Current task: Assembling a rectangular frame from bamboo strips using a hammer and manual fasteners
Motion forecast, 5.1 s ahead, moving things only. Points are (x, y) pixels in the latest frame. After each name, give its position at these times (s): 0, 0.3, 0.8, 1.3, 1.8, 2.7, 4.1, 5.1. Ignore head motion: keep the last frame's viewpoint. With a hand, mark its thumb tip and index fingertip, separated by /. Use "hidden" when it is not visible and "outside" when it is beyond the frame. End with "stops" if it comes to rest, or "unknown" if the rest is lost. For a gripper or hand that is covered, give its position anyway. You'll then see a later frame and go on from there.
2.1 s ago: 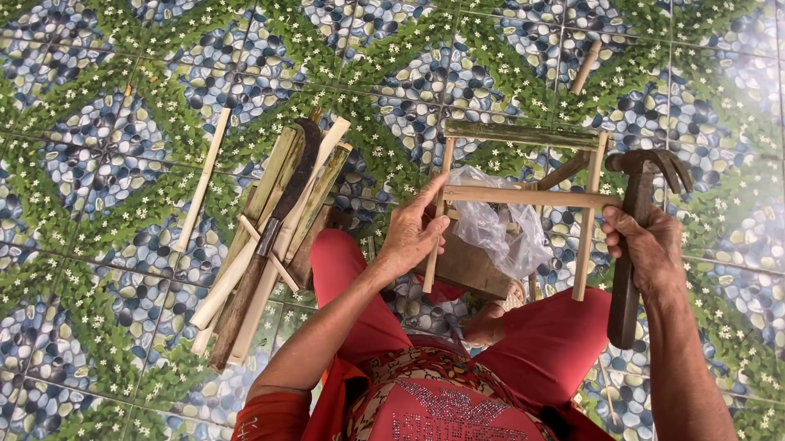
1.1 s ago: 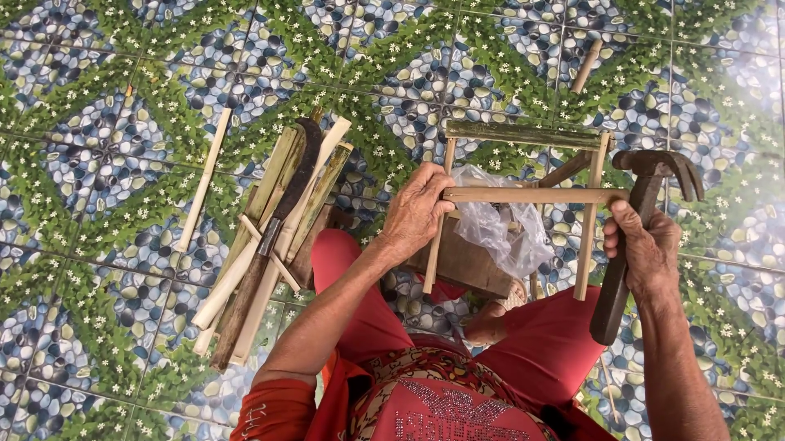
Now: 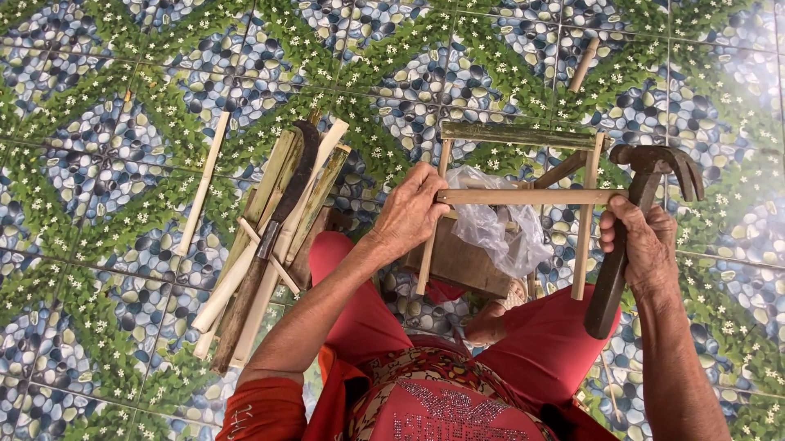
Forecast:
claw hammer: (629, 223) (630, 224) (524, 318) (485, 265) (491, 267) stops
flat bamboo strip: (530, 196) (529, 195) (527, 194) (531, 193) (534, 194) (562, 198) (535, 210) (538, 206)
right hand: (616, 198)/(607, 204) (616, 196)/(608, 206) (497, 313)/(508, 283) (467, 255)/(480, 237) (458, 199)/(454, 172) (471, 177)/(477, 182) (462, 202)/(468, 194) (461, 203)/(467, 192)

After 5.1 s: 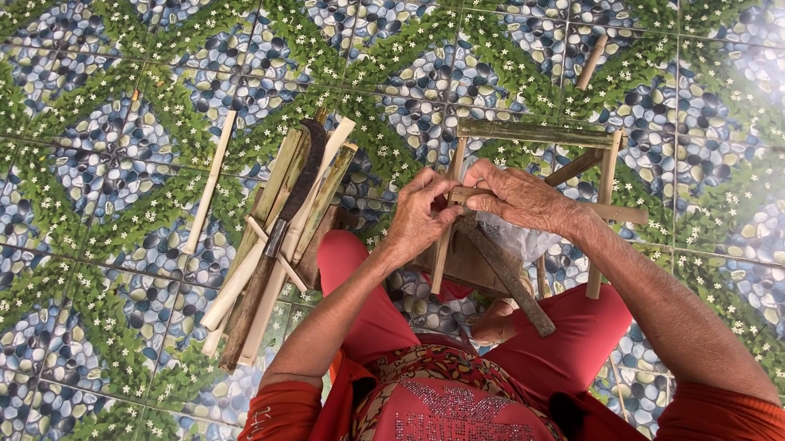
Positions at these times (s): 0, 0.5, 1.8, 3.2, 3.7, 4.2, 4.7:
claw hammer: (500, 268) (500, 268) (500, 268) (526, 290) (528, 258) (527, 265) (531, 267)
right hand: (471, 203)/(476, 192) (471, 205)/(480, 193) (476, 210)/(482, 191) (521, 323)/(513, 328) (508, 266)/(497, 258) (505, 273)/(501, 274) (507, 272)/(505, 275)

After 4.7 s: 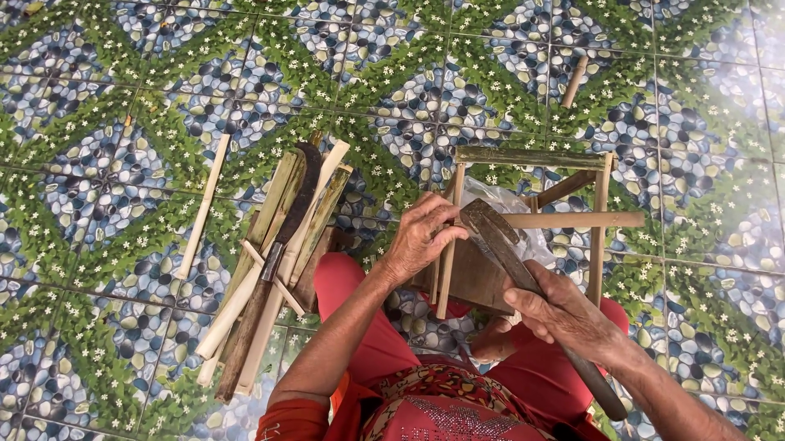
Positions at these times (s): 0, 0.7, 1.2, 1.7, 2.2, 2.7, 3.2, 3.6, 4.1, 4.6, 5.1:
claw hammer: (531, 292) (532, 292) (552, 230) (533, 208) (530, 203) (532, 208) (530, 209) (551, 235) (535, 286) (536, 285) (594, 229)
flat bamboo strip: (547, 220) (544, 224) (537, 227) (537, 227) (543, 222) (534, 229) (530, 230) (534, 228) (548, 231) (545, 231) (524, 236)
left hand: (465, 232)/(461, 218) (470, 234)/(460, 216) (469, 233)/(467, 213) (470, 232)/(469, 214) (483, 236)/(481, 213) (483, 234)/(480, 215) (486, 235)/(480, 216) (488, 233)/(478, 214) (490, 231)/(483, 217) (490, 234)/(485, 222) (487, 239)/(487, 231)
right hand: (507, 295)/(505, 298) (510, 296)/(504, 297) (533, 254)/(550, 243) (520, 226)/(539, 208) (517, 221)/(535, 202) (517, 224)/(535, 207) (518, 227)/(536, 209) (543, 256)/(547, 257) (523, 300)/(511, 296) (522, 299)/(515, 294) (580, 237)/(580, 228)

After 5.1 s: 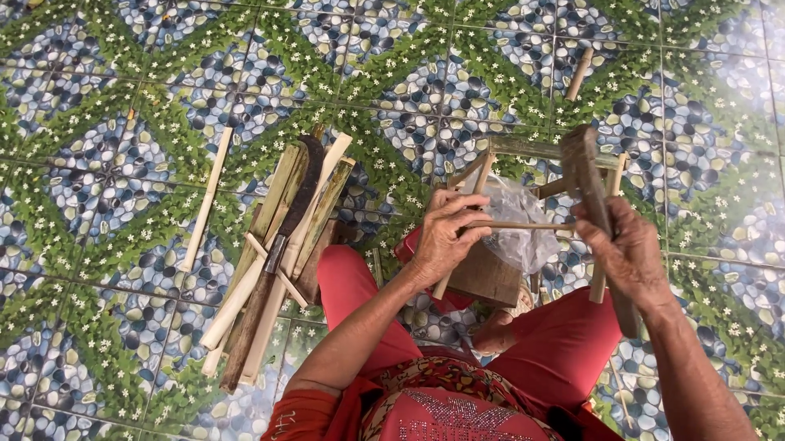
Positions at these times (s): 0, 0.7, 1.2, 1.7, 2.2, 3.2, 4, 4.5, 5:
claw hammer: (599, 218) (644, 204) (597, 211) (598, 223) (595, 220) (585, 226) (590, 226) (622, 226) (622, 228)
flat bamboo strip: (527, 225) (511, 213) (485, 205) (482, 209) (476, 214) (479, 202) (488, 217) (503, 213) (507, 209)
bamboo frame: (540, 211) (526, 208) (498, 203) (498, 210) stops
left hand: (491, 228)/(491, 220) (472, 218)/(470, 206) (442, 206)/(441, 201) (449, 209)/(446, 203) (446, 215)/(443, 207) (431, 198)/(433, 191) (488, 233)/(486, 234) (512, 210)/(507, 205) (514, 205)/(499, 202)
right hand: (584, 226)/(584, 218) (626, 200)/(617, 197) (578, 210)/(572, 200) (572, 217)/(575, 203) (567, 223)/(570, 206) (560, 240)/(558, 231) (567, 241)/(566, 233) (598, 234)/(600, 225) (600, 236)/(599, 220)

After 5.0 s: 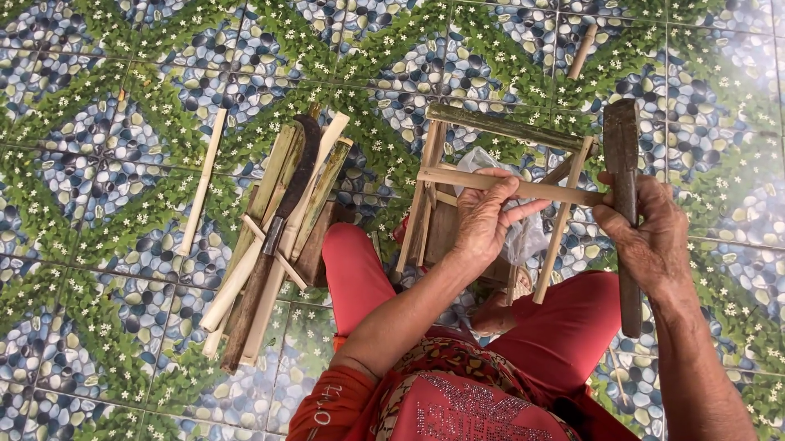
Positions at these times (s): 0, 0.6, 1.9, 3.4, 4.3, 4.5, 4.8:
claw hammer: (626, 203) (628, 205) (507, 228) (502, 192) (508, 183) (501, 195) (507, 180)
flat bamboo strip: (509, 186) (510, 187) (524, 196) (513, 204) stops
left hand: (515, 182)/(501, 179) (513, 182)/(504, 178) (512, 196)/(504, 194) (509, 214)/(501, 213) (503, 208)/(501, 209) (505, 196)/(503, 197) (504, 203)/(501, 206)
right hand: (603, 212)/(603, 196) (602, 215)/(607, 205) (480, 229)/(474, 180) (498, 216)/(508, 199) (504, 199)/(516, 185) (497, 216)/(506, 201) (501, 201)/(514, 181)

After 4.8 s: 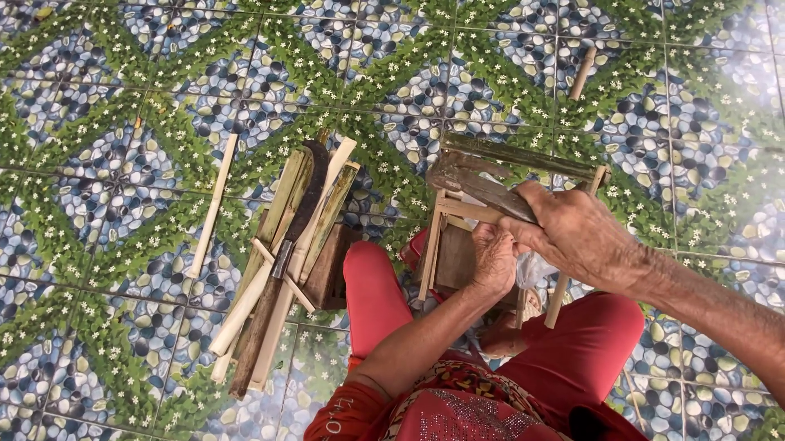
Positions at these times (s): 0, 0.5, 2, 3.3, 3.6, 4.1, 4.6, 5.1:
claw hammer: (513, 206) (512, 213) (511, 224) (640, 210) (726, 256) (652, 266) (639, 256) (629, 257)
left hand: (511, 225)/(508, 228) (519, 225)/(510, 234) (529, 234)/(514, 218) (521, 233)/(509, 237) (463, 261)/(463, 261) (446, 221)/(434, 194) (431, 219)/(434, 192) (436, 222)/(436, 194)
right hand: (508, 227)/(520, 207) (501, 226)/(514, 212) (507, 244)/(514, 231) (593, 221)/(620, 172) (677, 248)/(677, 253) (632, 259)/(615, 258) (612, 247)/(606, 250) (617, 246)/(604, 255)

